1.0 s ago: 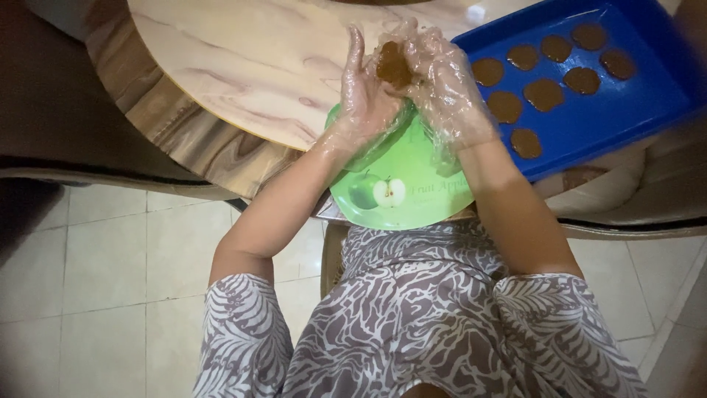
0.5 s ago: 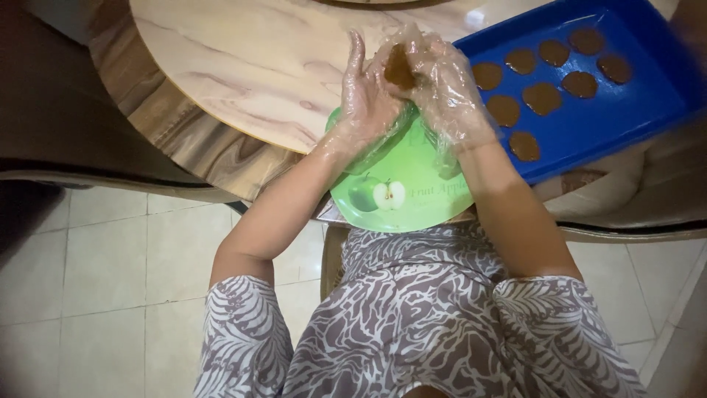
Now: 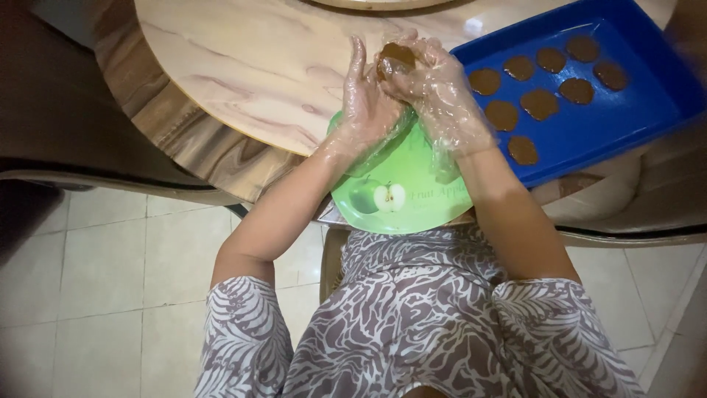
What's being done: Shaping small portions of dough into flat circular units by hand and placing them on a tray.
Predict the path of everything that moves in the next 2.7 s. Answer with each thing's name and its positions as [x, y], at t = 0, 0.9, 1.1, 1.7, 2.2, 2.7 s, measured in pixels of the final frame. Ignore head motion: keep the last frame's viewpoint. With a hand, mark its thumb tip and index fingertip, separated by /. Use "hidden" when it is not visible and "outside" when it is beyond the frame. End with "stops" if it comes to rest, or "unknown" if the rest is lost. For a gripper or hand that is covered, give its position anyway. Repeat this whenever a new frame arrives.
brown dough piece: [397, 60] [403, 58] [405, 58] [401, 68] [406, 45] [400, 49]
right hand: [391, 74]/[392, 42] [423, 41]/[414, 39] [403, 61]/[402, 36] [412, 48]/[405, 49] [402, 71]/[414, 24] [399, 60]/[405, 21]

